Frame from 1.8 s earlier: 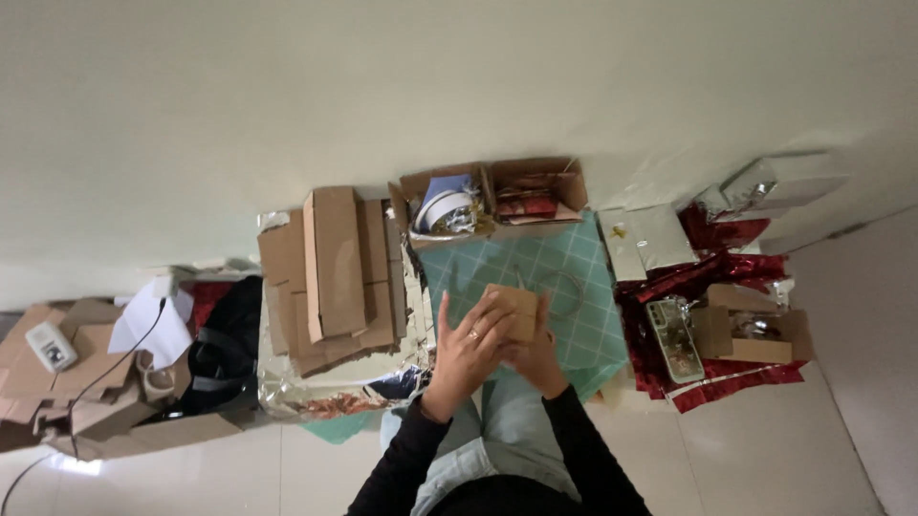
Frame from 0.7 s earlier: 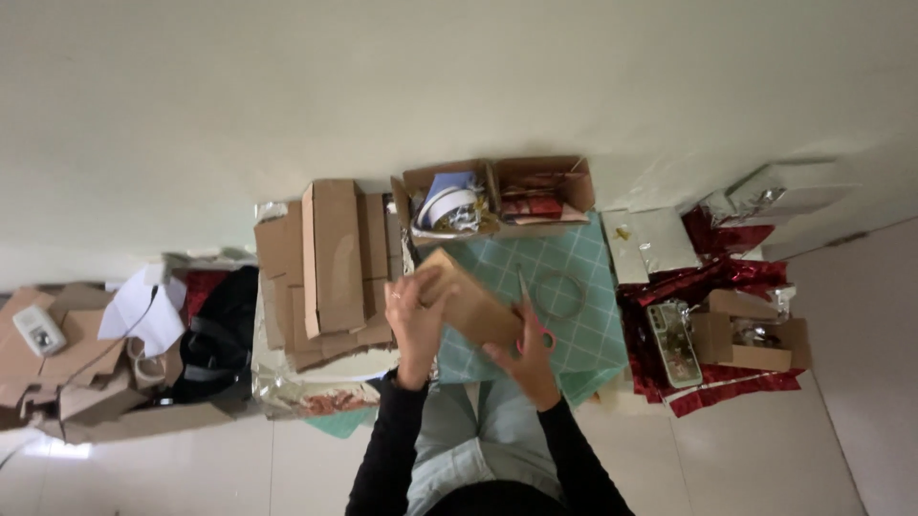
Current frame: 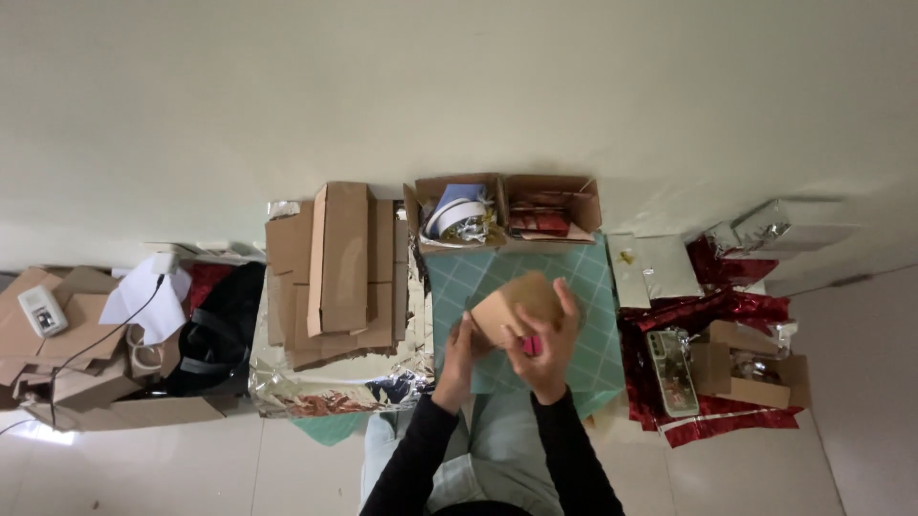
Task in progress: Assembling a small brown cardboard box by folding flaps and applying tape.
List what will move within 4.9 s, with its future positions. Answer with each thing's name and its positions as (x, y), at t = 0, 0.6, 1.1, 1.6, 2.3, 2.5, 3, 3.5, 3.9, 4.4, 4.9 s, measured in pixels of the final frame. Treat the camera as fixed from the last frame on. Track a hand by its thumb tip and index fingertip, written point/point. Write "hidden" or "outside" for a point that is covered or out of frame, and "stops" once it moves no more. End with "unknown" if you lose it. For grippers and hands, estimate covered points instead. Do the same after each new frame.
small brown cardboard box: (514, 310) (506, 324) (497, 312) (487, 319) (500, 329) (488, 324) (513, 323) (521, 342) (509, 352) stops
left hand: (470, 306)/(476, 310) (448, 314)/(482, 309) (396, 314)/(413, 293) (460, 332)/(441, 278) (476, 336)/(470, 296) (461, 327)/(456, 295) (437, 303)/(451, 284) (446, 298)/(481, 287) (440, 302)/(464, 283) (440, 305)/(471, 288) (441, 306)/(476, 291)
right hand: (500, 326)/(516, 309) (489, 346)/(530, 313) (552, 341)/(589, 313) (540, 312)/(520, 301) (548, 320)/(527, 304) (536, 317)/(514, 303) (554, 342)/(595, 313) (564, 349)/(593, 303) (561, 370)/(585, 314) (555, 374)/(594, 316) (537, 389)/(592, 320)

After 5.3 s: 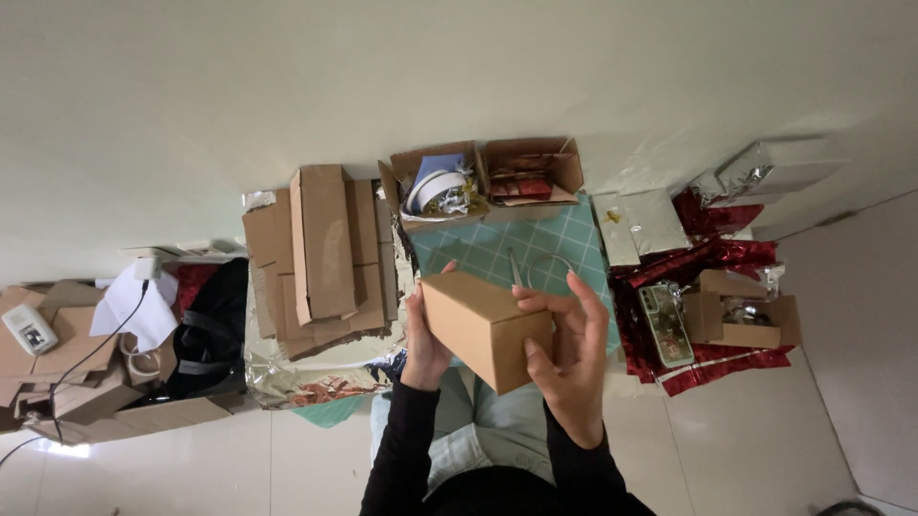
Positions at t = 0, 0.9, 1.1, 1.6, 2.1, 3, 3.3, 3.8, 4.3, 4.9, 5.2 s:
small brown cardboard box: (485, 328) (479, 330) (475, 332) (478, 328) (480, 327) (480, 327) (475, 323) (477, 310) (478, 294) (469, 297) (468, 288)
left hand: (416, 289)/(450, 266) (415, 291)/(448, 269) (411, 293)/(443, 270) (409, 292)/(439, 273) (413, 291)/(446, 270) (413, 289)/(446, 268) (406, 288)/(436, 267) (399, 284)/(418, 263) (419, 304)/(405, 259) (443, 286)/(451, 256) (447, 279)/(450, 250)
right hand: (525, 347)/(571, 276) (512, 353)/(571, 279) (518, 353)/(566, 276) (522, 341)/(577, 270) (514, 341)/(574, 273) (505, 343)/(566, 270) (510, 321)/(562, 259) (554, 286)/(573, 239) (554, 264)/(535, 244) (494, 290)/(484, 284) (497, 283)/(514, 251)

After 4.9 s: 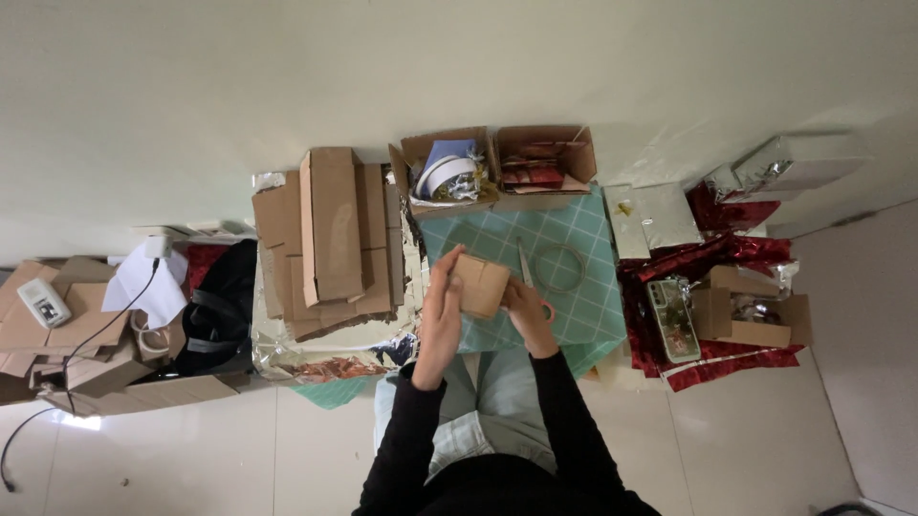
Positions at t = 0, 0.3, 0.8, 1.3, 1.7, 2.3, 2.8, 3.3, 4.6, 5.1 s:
small brown cardboard box: (479, 287) (479, 278) (485, 274) (494, 271) (494, 270) (494, 270) (497, 269) (490, 271) (495, 274) (484, 276)
left hand: (455, 275)/(463, 244) (459, 267)/(462, 239) (470, 261)/(473, 235) (473, 256)/(480, 231) (474, 255)/(479, 230) (475, 253)/(480, 229) (474, 252)/(479, 227) (470, 246)/(488, 225) (480, 266)/(480, 221) (498, 300)/(485, 273)
right hand: (504, 281)/(494, 275) (509, 273)/(528, 242) (486, 263)/(491, 212) (511, 271)/(509, 206) (508, 264)/(496, 205) (505, 269)/(487, 209) (503, 273)/(495, 193) (493, 254)/(511, 189) (508, 248)/(505, 246) (510, 260)/(506, 269)

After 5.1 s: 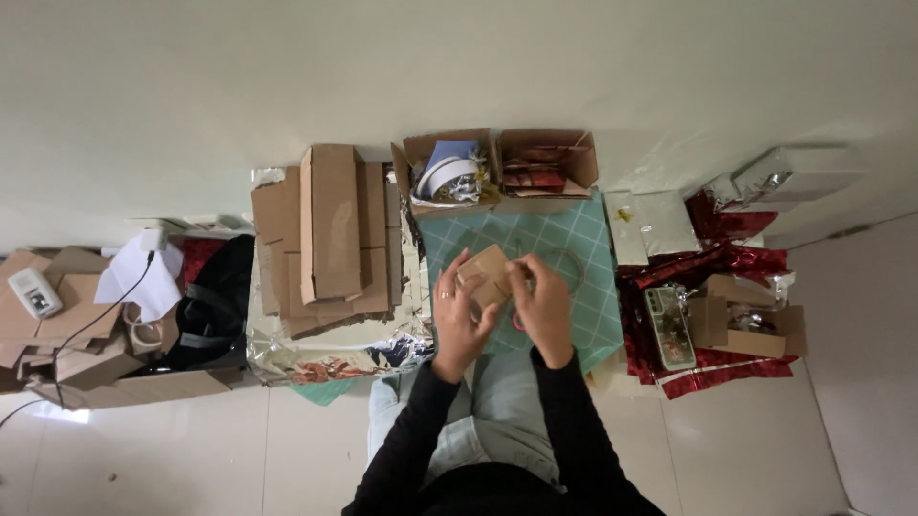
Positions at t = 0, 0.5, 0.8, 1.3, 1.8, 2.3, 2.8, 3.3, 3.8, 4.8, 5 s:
left hand: (500, 303)/(487, 275) (493, 298)/(489, 276) (489, 297)/(483, 275) (488, 292)/(486, 279) (494, 275)/(481, 241) (487, 275)/(485, 251) stops
right hand: (513, 263)/(509, 272) (502, 262)/(496, 265) (494, 266)/(493, 270) (518, 260)/(514, 260) (500, 266)/(504, 243) (513, 277)/(506, 246) (517, 269)/(508, 244) (512, 271)/(503, 243) (512, 271)/(504, 246) (508, 268)/(505, 250) (505, 266)/(506, 250)

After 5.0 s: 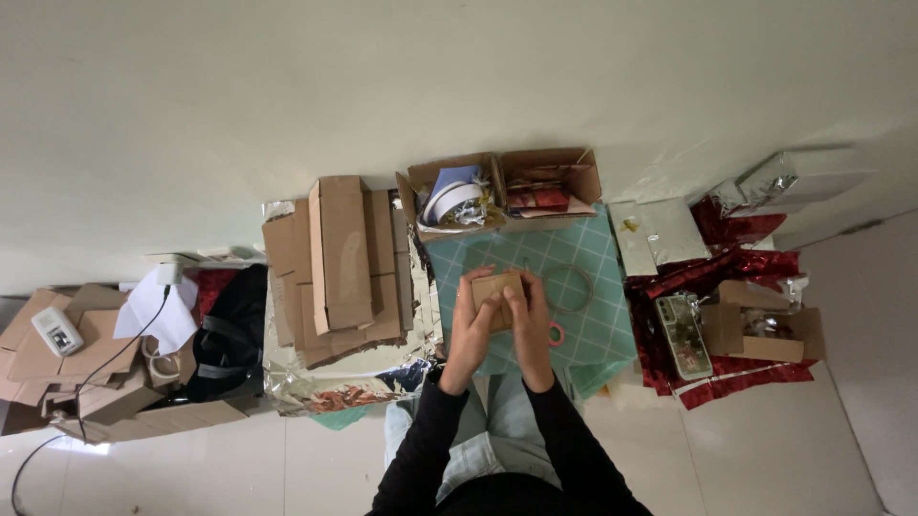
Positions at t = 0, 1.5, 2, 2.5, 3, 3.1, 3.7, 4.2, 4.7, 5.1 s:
left hand: (497, 296)/(494, 272) (497, 295)/(495, 269) (494, 293)/(492, 267) (493, 293)/(492, 269) (483, 290)/(494, 267) (481, 289)/(493, 266) (494, 296)/(495, 270) (482, 288)/(498, 268) (476, 286)/(491, 270) (493, 293)/(491, 273)
right hand: (510, 285)/(510, 269) (507, 284)/(510, 269) (513, 283)/(509, 268) (504, 288)/(507, 266) (506, 291)/(497, 298) (511, 289)/(505, 294) (511, 292)/(509, 296) (496, 291)/(492, 296) (538, 288)/(526, 294) (540, 281)/(538, 267)

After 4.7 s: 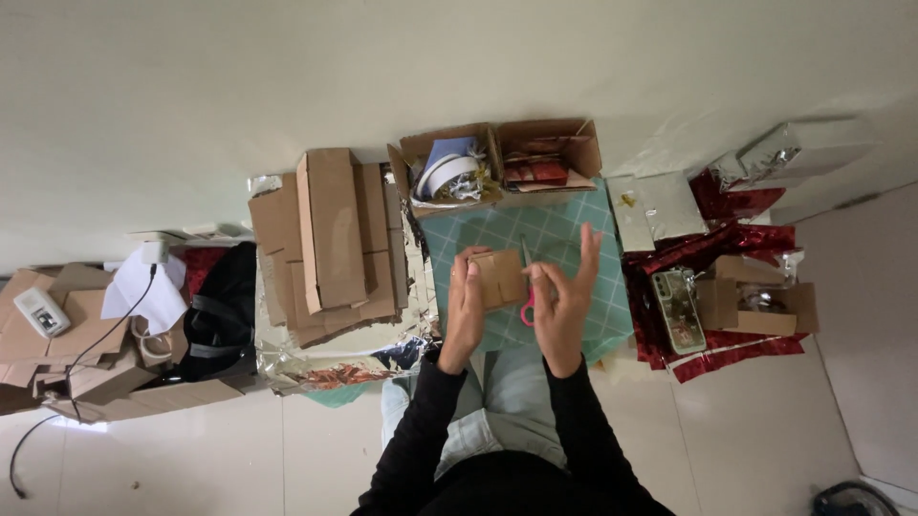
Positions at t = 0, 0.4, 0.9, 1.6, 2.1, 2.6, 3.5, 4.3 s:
small brown cardboard box: (498, 280) (498, 281) (497, 303) (489, 284) (502, 279) (489, 284) stops
left hand: (473, 265)/(489, 248) (491, 271)/(489, 251) (496, 304)/(493, 276) (509, 319)/(428, 247) (502, 309)/(482, 268) (496, 309)/(465, 273) (500, 309)/(488, 270) (505, 304)/(485, 267)
right hand: (537, 266)/(525, 272) (539, 259)/(536, 245) (526, 278)/(503, 258) (496, 341)/(526, 264) (521, 272)/(537, 236) (495, 281)/(514, 227) (494, 277)/(507, 216) (497, 273)/(510, 221)

